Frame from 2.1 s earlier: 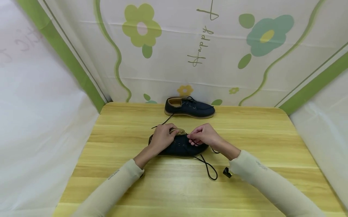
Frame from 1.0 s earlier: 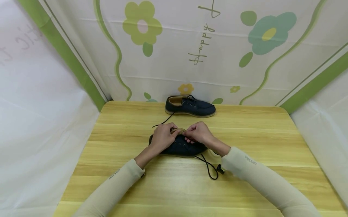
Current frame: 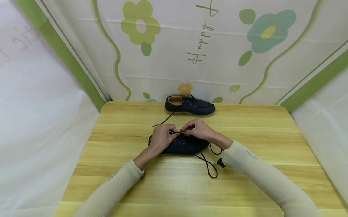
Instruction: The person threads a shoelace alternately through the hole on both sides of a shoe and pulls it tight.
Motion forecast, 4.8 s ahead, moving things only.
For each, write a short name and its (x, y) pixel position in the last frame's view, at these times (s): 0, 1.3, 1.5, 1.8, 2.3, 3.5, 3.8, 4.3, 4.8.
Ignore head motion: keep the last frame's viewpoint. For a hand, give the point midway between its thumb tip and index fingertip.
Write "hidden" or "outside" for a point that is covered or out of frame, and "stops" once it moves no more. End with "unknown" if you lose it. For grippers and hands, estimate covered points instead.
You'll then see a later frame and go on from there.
black shoelace: (203, 158) (199, 126) (200, 126) (202, 126) (208, 126) (210, 132) (208, 134) stops
left hand: (179, 134) (180, 133) (180, 134) (180, 134) (180, 134) (181, 134) (179, 133) (176, 135) (177, 141)
right hand: (183, 133) (221, 115) (228, 115) (235, 115) (255, 117) (260, 110) (245, 108) (225, 114) (206, 126)

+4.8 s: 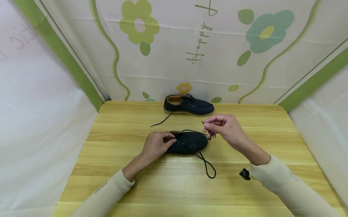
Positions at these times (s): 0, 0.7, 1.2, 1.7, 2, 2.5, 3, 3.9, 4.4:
black shoelace: (206, 135) (202, 157) (203, 159) (205, 162) (205, 163) (201, 128) (200, 128) (204, 133) (199, 153)
left hand: (176, 141) (176, 143) (175, 144) stops
right hand: (204, 126) (186, 141) (184, 148) (181, 148) (180, 147) (181, 144) (177, 145) (178, 141) (188, 133)

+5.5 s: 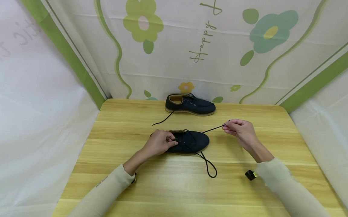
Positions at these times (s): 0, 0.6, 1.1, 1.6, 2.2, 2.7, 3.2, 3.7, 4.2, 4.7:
black shoelace: (204, 132) (209, 131) (214, 131) (214, 130) (212, 131) (205, 131) (202, 154) (203, 154) (200, 153) (198, 152)
left hand: (177, 144) (177, 144) (175, 145) (174, 145) (176, 143) (173, 136) (174, 130) (175, 132) stops
right hand: (227, 123) (249, 118) (257, 120) (259, 118) (241, 113) (212, 124) (186, 144) (169, 165) (162, 180) (160, 179)

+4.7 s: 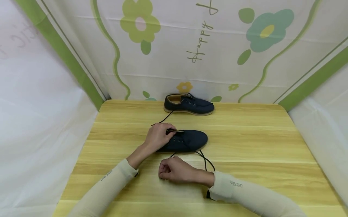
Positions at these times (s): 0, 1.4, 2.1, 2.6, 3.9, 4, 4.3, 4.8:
black shoelace: (197, 152) (200, 153) (204, 156) (211, 157) (215, 144) (214, 143) (188, 127) (181, 131)
right hand: (159, 179) (205, 155) (212, 156) (224, 153) (206, 127) (203, 126) (190, 126) (181, 130)

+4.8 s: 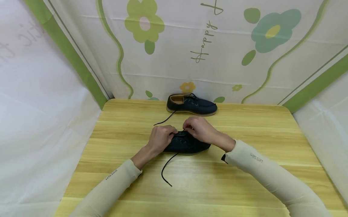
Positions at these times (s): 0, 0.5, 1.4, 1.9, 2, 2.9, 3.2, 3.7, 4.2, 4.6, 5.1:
black shoelace: (184, 131) (182, 133) (182, 129) (179, 130) (179, 130) (194, 126) (190, 129) (196, 129) (202, 127) (212, 125) (217, 125)
right hand: (184, 130) (181, 132) (180, 129) (177, 130) (177, 130) (201, 124) (213, 122) (229, 119) (240, 115) (261, 110) (274, 110)

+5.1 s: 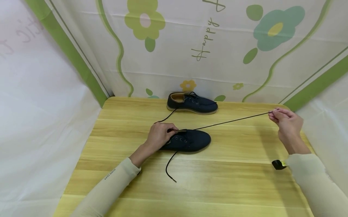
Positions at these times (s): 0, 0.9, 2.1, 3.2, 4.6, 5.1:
black shoelace: (217, 124) (218, 127) (210, 129) (177, 153) stops
left hand: (178, 132) (178, 132) (174, 142) (174, 145) stops
right hand: (276, 109) (260, 103) (210, 118) (184, 134) (181, 140) (179, 142)

